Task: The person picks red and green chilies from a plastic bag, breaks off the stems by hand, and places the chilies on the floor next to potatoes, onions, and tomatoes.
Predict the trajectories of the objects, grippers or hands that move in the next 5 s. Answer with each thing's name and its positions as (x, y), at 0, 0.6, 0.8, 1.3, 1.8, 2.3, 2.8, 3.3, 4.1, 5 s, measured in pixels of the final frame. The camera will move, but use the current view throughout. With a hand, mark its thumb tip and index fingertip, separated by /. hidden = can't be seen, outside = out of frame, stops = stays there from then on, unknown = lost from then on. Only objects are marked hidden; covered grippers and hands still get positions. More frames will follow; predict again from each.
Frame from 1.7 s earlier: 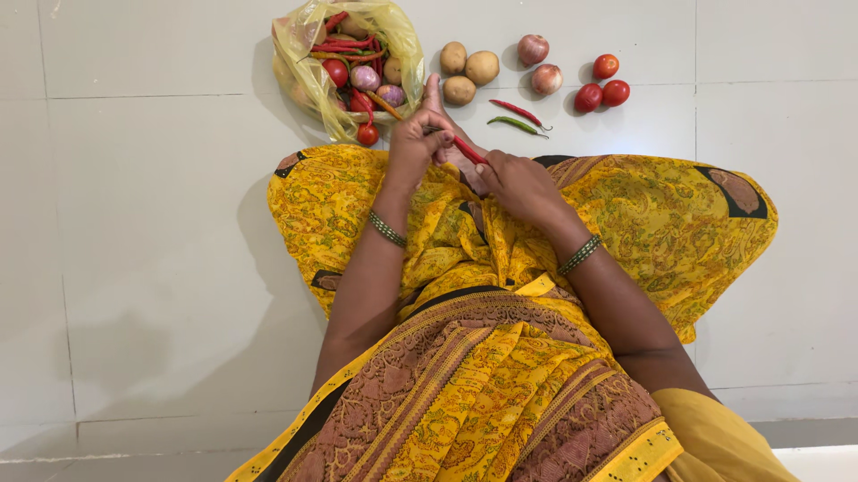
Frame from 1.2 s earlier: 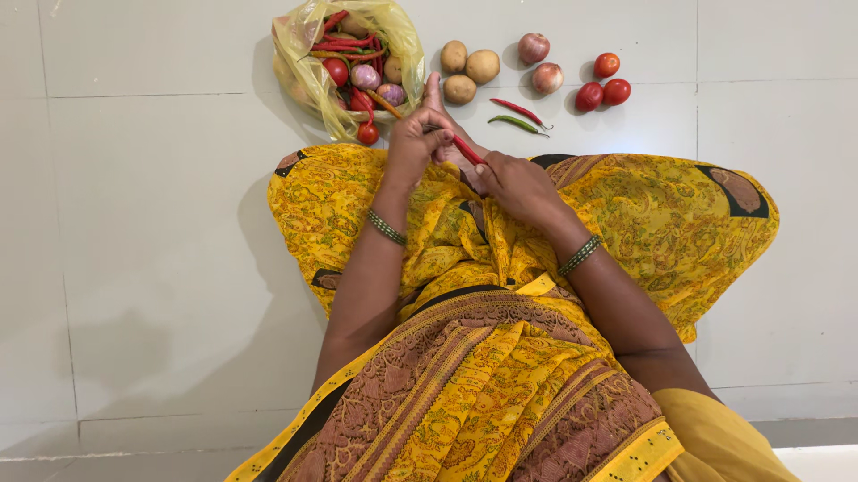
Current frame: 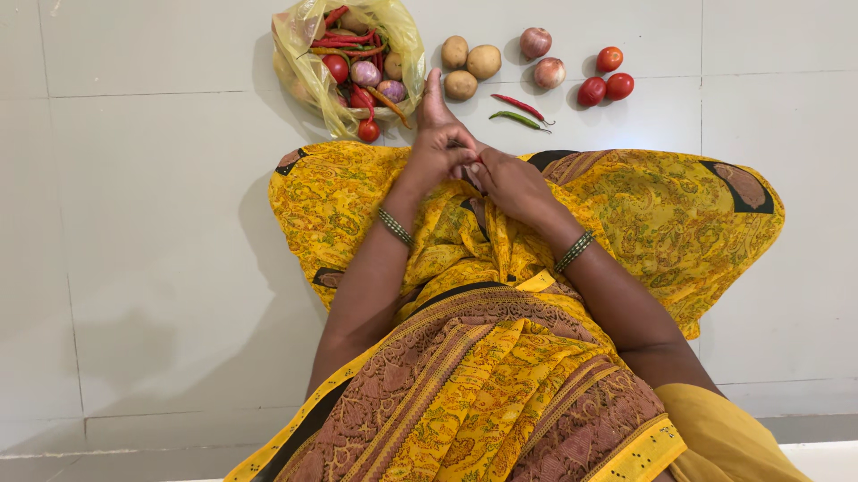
red chili: (472, 155) (470, 153) (465, 149) (464, 149) (469, 147) (493, 129) (512, 115) stops
orange-yellow chili: (387, 103) (387, 103) (387, 103) (387, 103) (387, 103) (387, 103) (387, 103) (387, 103) hidden (474, 150)
curved red chili: (366, 102) (366, 102) (366, 102) (366, 102) (366, 102) (366, 102) hidden hidden hidden (500, 125)
left hand: (476, 152)/(473, 150) (463, 136)/(458, 136) (453, 130)/(449, 132) (451, 129)/(448, 129) (449, 129)/(447, 127) (431, 122)/(433, 111) (362, 86)/(364, 86) (363, 84)/(360, 80) (357, 92)/(361, 79) (453, 130)/(458, 127)
right hand: (473, 166)/(481, 163) (476, 163)/(487, 167) (477, 162)/(490, 167) (477, 162)/(489, 167) (482, 159)/(485, 160) (536, 122)/(545, 121) (528, 128)/(537, 117) (479, 159)/(487, 154) (482, 158)/(490, 154) (534, 111)/(533, 113)

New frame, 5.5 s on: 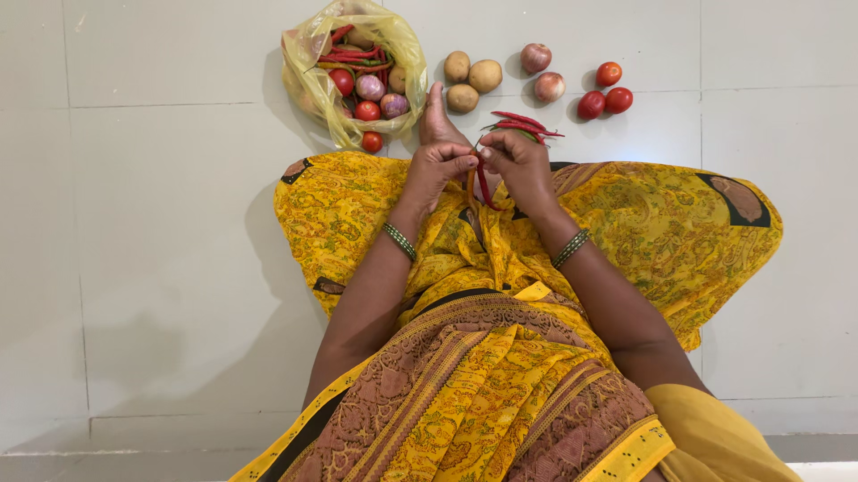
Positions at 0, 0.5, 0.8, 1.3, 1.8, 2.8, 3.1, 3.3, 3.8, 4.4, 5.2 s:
orange-yellow chili: (471, 185) (467, 185) (473, 145) (488, 152) (482, 160) (488, 156) (490, 154) (506, 142) (504, 139) (481, 145) (454, 152)
curved red chili: (484, 185) (480, 186) (475, 156) (487, 162) (467, 193) (461, 199) (491, 162) (507, 155) (506, 148) (480, 155) (450, 163)
left hand: (471, 159)/(474, 154) (478, 162)/(481, 156) (470, 153)/(476, 158) (481, 164)/(482, 177) (485, 170)/(488, 182) (480, 166)/(492, 165) (484, 171)/(486, 185) (483, 159)/(489, 156) (484, 163)/(484, 177) (469, 160)/(474, 156) (478, 170)/(476, 142)
right hand: (484, 152)/(482, 145) (484, 148)/(484, 141) (484, 149)/(488, 129) (506, 148)/(504, 135) (495, 159)/(491, 147) (490, 163)/(480, 159) (514, 144)/(508, 135) (533, 136)/(529, 129) (538, 129)/(533, 121) (469, 151)/(460, 143) (476, 156)/(472, 150)

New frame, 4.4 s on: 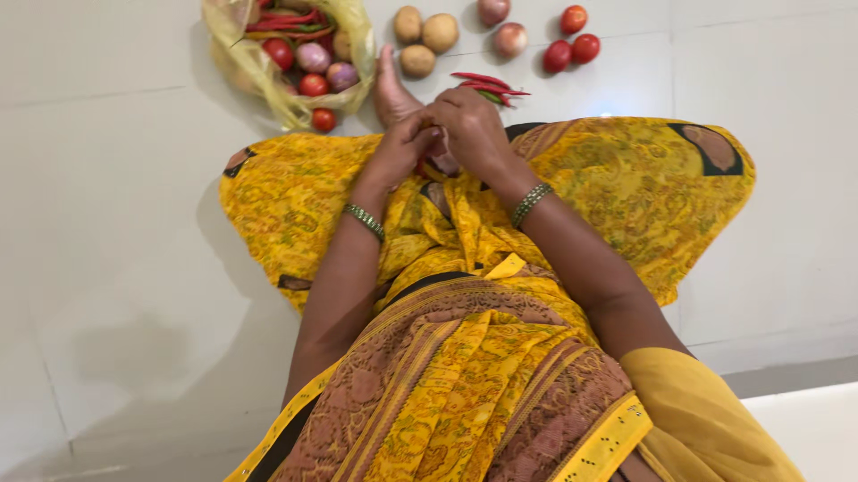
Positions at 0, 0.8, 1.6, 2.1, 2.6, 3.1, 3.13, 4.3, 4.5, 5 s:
orange-yellow chili: (452, 113) (424, 122) (412, 124) (439, 109) (453, 101) (448, 101) (452, 99) (434, 119) stops
curved red chili: (453, 124) (422, 134) (401, 133) (439, 119) (443, 109) (441, 111) (443, 110) (433, 128) (424, 129) (424, 131)
left hand: (440, 130)/(446, 126) (450, 141)/(445, 110) (442, 119)/(441, 114) (433, 131)/(389, 70) (401, 98)/(391, 86) (394, 95)/(393, 97) (389, 93)/(388, 93) (416, 114)/(411, 105) (442, 133)/(433, 113) (440, 133)/(429, 111)
right hand: (438, 121)/(427, 112) (448, 126)/(442, 119) (444, 136)/(443, 130) (460, 125)/(460, 119) (476, 118)/(478, 113) (471, 121)/(473, 115) (474, 120)/(476, 114) (459, 132)/(461, 129) stops

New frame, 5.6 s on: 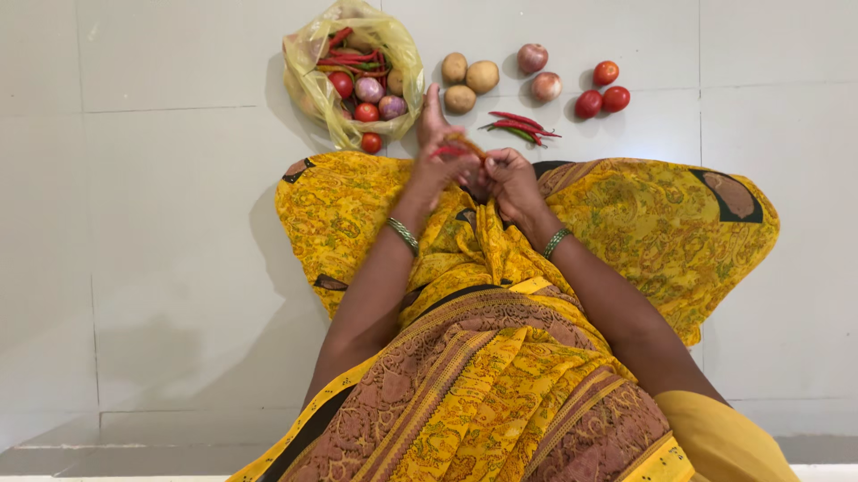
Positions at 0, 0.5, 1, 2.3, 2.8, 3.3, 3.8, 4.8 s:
orange-yellow chili: (466, 143) (485, 130) (455, 145) (452, 149) (473, 151) (475, 153) (472, 148) (462, 143)
curved red chili: (454, 151) (470, 136) (452, 151) hidden (470, 157) (474, 159) (472, 154) (469, 152)
left hand: (466, 143)/(458, 130) (443, 122)/(440, 121) (467, 147)/(467, 143) (464, 147)/(466, 145) (458, 142)/(453, 134) (460, 146)/(461, 142) (453, 141)/(456, 135) (461, 143)/(459, 135)

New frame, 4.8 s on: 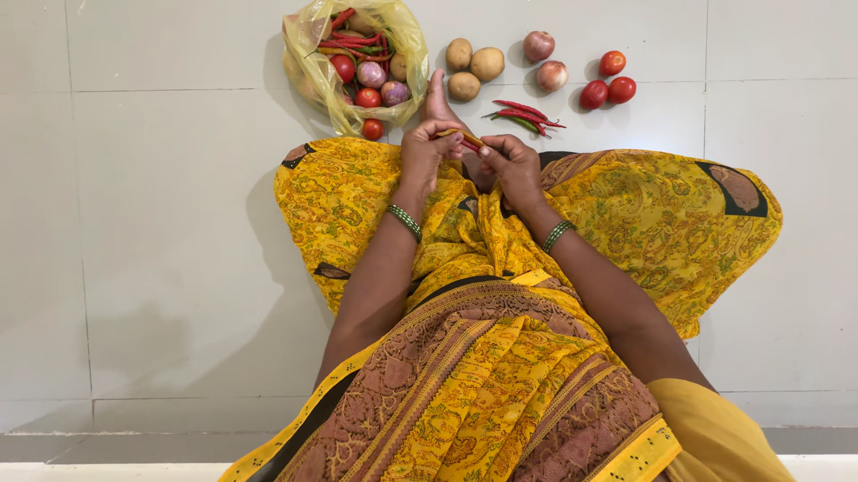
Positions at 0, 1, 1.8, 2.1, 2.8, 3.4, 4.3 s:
orange-yellow chili: (461, 134) (461, 140) (459, 139) (458, 139) (461, 132) (479, 137) (478, 122)
left hand: (460, 133)/(459, 125) (445, 127)/(446, 123) (465, 142)/(469, 138) (440, 122)/(441, 117) (441, 119)/(443, 116) (467, 126)/(469, 121) (441, 104)/(436, 98)
right hand: (484, 150)/(483, 144) (477, 148)/(481, 142) (475, 151)/(473, 155) (476, 152)/(478, 163) (480, 146)/(480, 154) stops

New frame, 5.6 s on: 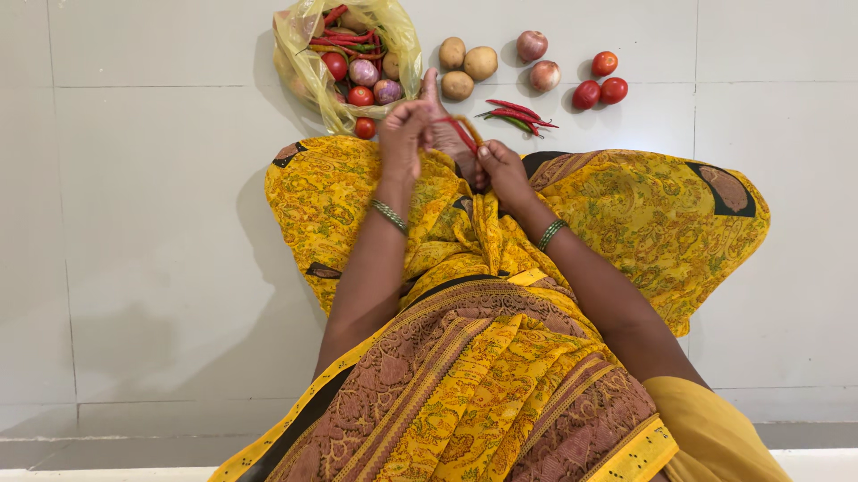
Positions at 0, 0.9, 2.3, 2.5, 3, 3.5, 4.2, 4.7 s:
orange-yellow chili: (469, 127) (476, 122) (452, 123) (451, 123) (451, 124) (451, 130) (462, 125) (467, 126)
left hand: (429, 104)/(432, 110) (471, 134)/(432, 76) (464, 127)/(464, 131) (466, 129)/(464, 130) (464, 129)/(462, 129) (468, 132)/(466, 132) (476, 139)/(424, 74) (443, 106)/(444, 108)
right hand: (479, 148)/(475, 159) (482, 146)/(476, 156) (477, 153)/(474, 139) (480, 150)/(476, 136) (479, 150)/(479, 135) (477, 152)/(475, 146) (484, 145)/(482, 138) (486, 148)/(485, 142)

